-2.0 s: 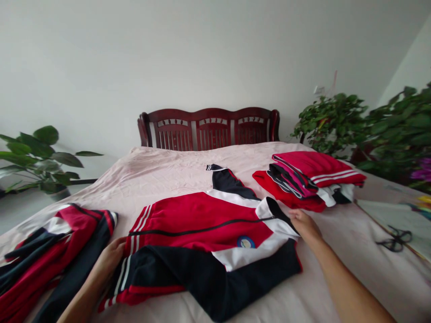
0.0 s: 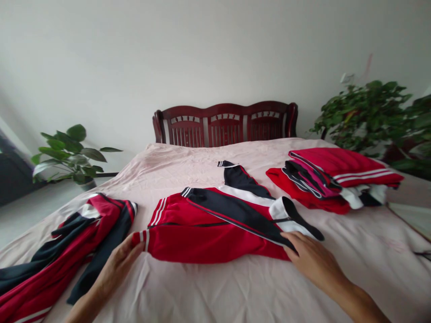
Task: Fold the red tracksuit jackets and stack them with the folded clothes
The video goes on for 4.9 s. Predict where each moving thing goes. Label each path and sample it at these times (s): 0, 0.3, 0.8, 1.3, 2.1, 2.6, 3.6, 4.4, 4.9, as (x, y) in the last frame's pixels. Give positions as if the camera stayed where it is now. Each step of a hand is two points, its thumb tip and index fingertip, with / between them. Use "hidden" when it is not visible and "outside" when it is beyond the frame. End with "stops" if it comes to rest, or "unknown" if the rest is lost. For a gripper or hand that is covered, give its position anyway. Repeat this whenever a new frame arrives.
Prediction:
red, navy and white tracksuit jacket: (222, 226) (221, 231) (221, 234) (223, 235) (215, 235) (216, 234) (219, 236) (221, 233) (220, 233)
left hand: (146, 242)/(151, 238) (144, 239)/(142, 241) (168, 257)/(175, 239) (183, 212)/(192, 204) (151, 201)/(149, 199) (137, 235)/(145, 231) (144, 253)/(143, 242) (145, 242)/(141, 243) (147, 240)/(139, 245)
right hand: (288, 242)/(281, 236) (297, 236)/(289, 229) (293, 242)/(283, 229) (297, 246)/(284, 235) (297, 239)/(287, 231) (301, 237)/(288, 227) (292, 233)/(285, 231) (276, 235)/(274, 235) (283, 239)/(291, 247)

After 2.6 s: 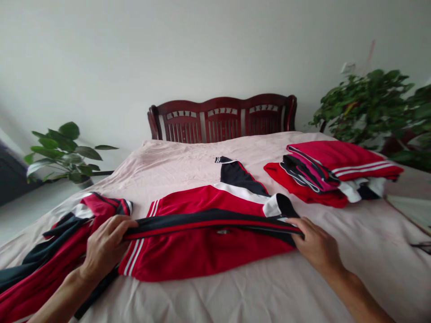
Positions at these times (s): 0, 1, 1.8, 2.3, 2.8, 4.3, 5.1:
red, navy and white tracksuit jacket: (212, 231) (215, 233) (218, 230) (217, 230) (215, 246) (221, 237) (218, 232)
left hand: (129, 236)/(138, 231) (139, 254)/(138, 242) (139, 242)/(135, 243) (141, 240)/(133, 245) (143, 253)/(140, 234) (171, 205)/(171, 198) (170, 204)/(167, 200)
right hand: (297, 233)/(284, 223) (288, 229)/(281, 227) (272, 231)/(270, 231) (279, 235)/(287, 242) (269, 234)/(267, 228) (245, 198)/(245, 189) (241, 180)/(245, 181)

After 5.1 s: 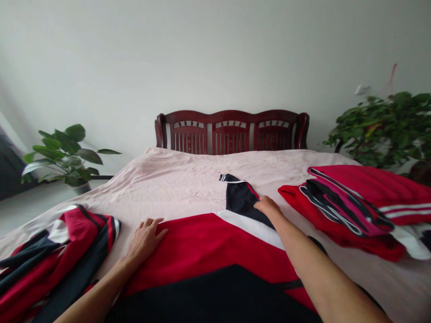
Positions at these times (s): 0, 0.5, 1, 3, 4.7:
red, navy and white tracksuit jacket: (222, 271) (227, 287) (228, 287) (232, 284) (226, 295)
left hand: (166, 228)/(164, 221) (144, 257)/(151, 257) (202, 277)/(210, 255) (212, 217)/(218, 220) unknown
right hand: (252, 203)/(257, 204) (282, 213)/(282, 212) (275, 214)/(276, 212) (283, 222)/(284, 223) (271, 251)/(259, 244)

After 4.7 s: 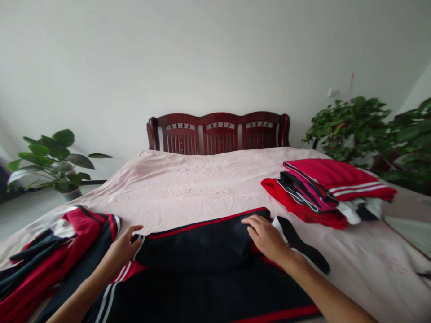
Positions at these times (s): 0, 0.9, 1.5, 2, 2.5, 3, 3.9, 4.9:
red, navy and white tracksuit jacket: (215, 267) (214, 269) (219, 269) (217, 269) (221, 282) (218, 280) (217, 286) (217, 286)
right hand: (249, 228)/(241, 225) (258, 220)/(260, 210) (244, 250)/(241, 234) (249, 259)/(250, 252) (260, 297)/(244, 297) (254, 263)/(248, 261) (225, 278)/(220, 251) (277, 254)/(268, 242)

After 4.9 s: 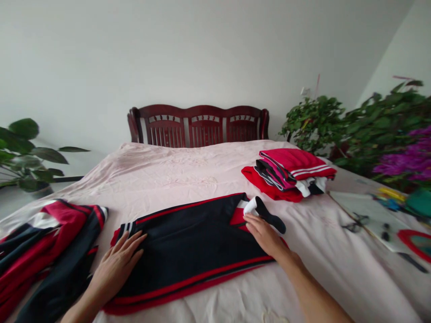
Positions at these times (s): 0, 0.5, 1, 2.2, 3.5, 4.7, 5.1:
red, navy and white tracksuit jacket: (199, 247) (200, 246) (201, 245) (201, 245) hidden (220, 239) (229, 237)

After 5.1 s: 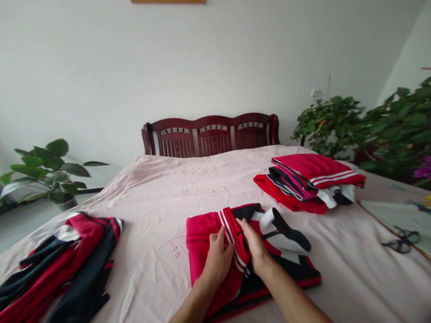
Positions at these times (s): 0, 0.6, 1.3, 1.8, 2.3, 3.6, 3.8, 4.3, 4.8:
red, navy and white tracksuit jacket: (246, 256) (248, 257) (247, 255) (246, 255) (246, 257) (227, 259) (229, 263) (232, 268) (229, 272)
left hand: (232, 241)/(227, 224) (235, 308)/(240, 293) (188, 222)/(190, 220) (190, 215)/(186, 214) (198, 231)/(201, 239) (257, 288)/(252, 251) (268, 314)/(258, 264) (246, 322)/(254, 289) (213, 246)/(220, 251)
right hand: (244, 219)/(228, 214) (217, 235)/(213, 223) (202, 316)/(205, 309) outside/(207, 320) (214, 246)/(214, 224) (251, 230)/(243, 227) (252, 218)/(247, 208) (230, 231)/(228, 217) (244, 244)/(247, 225)

